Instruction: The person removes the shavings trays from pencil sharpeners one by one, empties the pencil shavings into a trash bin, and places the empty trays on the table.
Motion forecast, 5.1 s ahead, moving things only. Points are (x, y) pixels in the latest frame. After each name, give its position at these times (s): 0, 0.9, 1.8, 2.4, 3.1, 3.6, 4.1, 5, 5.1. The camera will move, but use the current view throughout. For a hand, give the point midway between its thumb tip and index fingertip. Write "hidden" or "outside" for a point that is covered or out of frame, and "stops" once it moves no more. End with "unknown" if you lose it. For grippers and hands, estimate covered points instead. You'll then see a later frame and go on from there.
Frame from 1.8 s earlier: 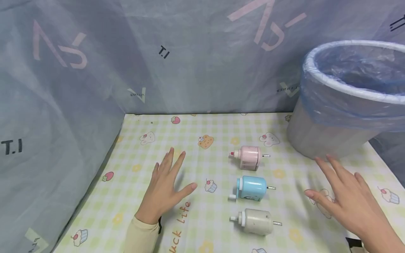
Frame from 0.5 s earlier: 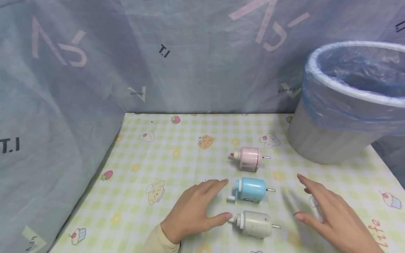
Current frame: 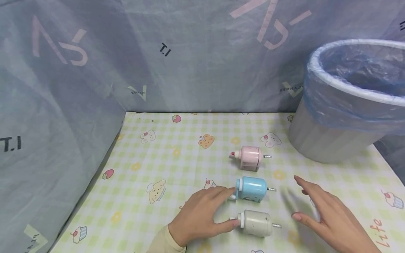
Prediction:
left hand: (239, 205) (243, 210) (246, 213) (252, 218) (260, 224) (258, 229) (256, 229) stops
right hand: (294, 195) (283, 207) (274, 222) (269, 222) (266, 224) stops

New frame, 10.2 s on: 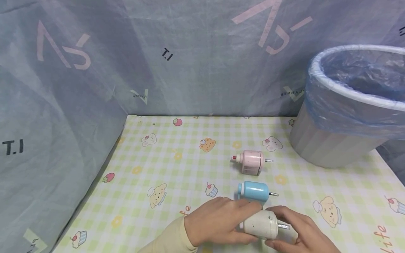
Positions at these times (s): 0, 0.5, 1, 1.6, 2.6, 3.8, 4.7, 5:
right hand: (265, 225) (266, 229) (267, 231) (266, 231) (268, 231) stops

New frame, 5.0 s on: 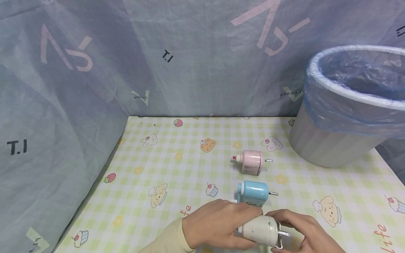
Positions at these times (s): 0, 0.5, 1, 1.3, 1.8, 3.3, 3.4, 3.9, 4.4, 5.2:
cream pencil sharpener: (259, 230) (259, 229) (247, 220) (245, 220) (245, 222) (252, 231) stops
clear plastic shavings tray: (272, 236) (272, 236) (278, 228) (280, 227) (282, 227) (286, 223) stops
left hand: (259, 236) (259, 235) (249, 224) (247, 222) (246, 227) (250, 237) stops
right hand: (269, 233) (269, 233) (280, 231) (282, 230) (283, 230) (289, 227) (289, 227) (289, 226) stops

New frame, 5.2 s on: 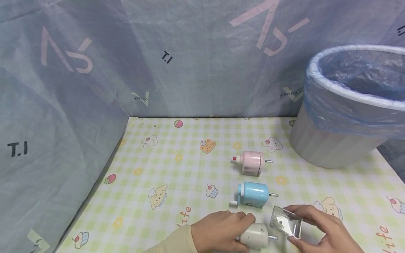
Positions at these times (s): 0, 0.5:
clear plastic shavings tray: (286, 223) (288, 213)
right hand: (287, 226) (294, 220)

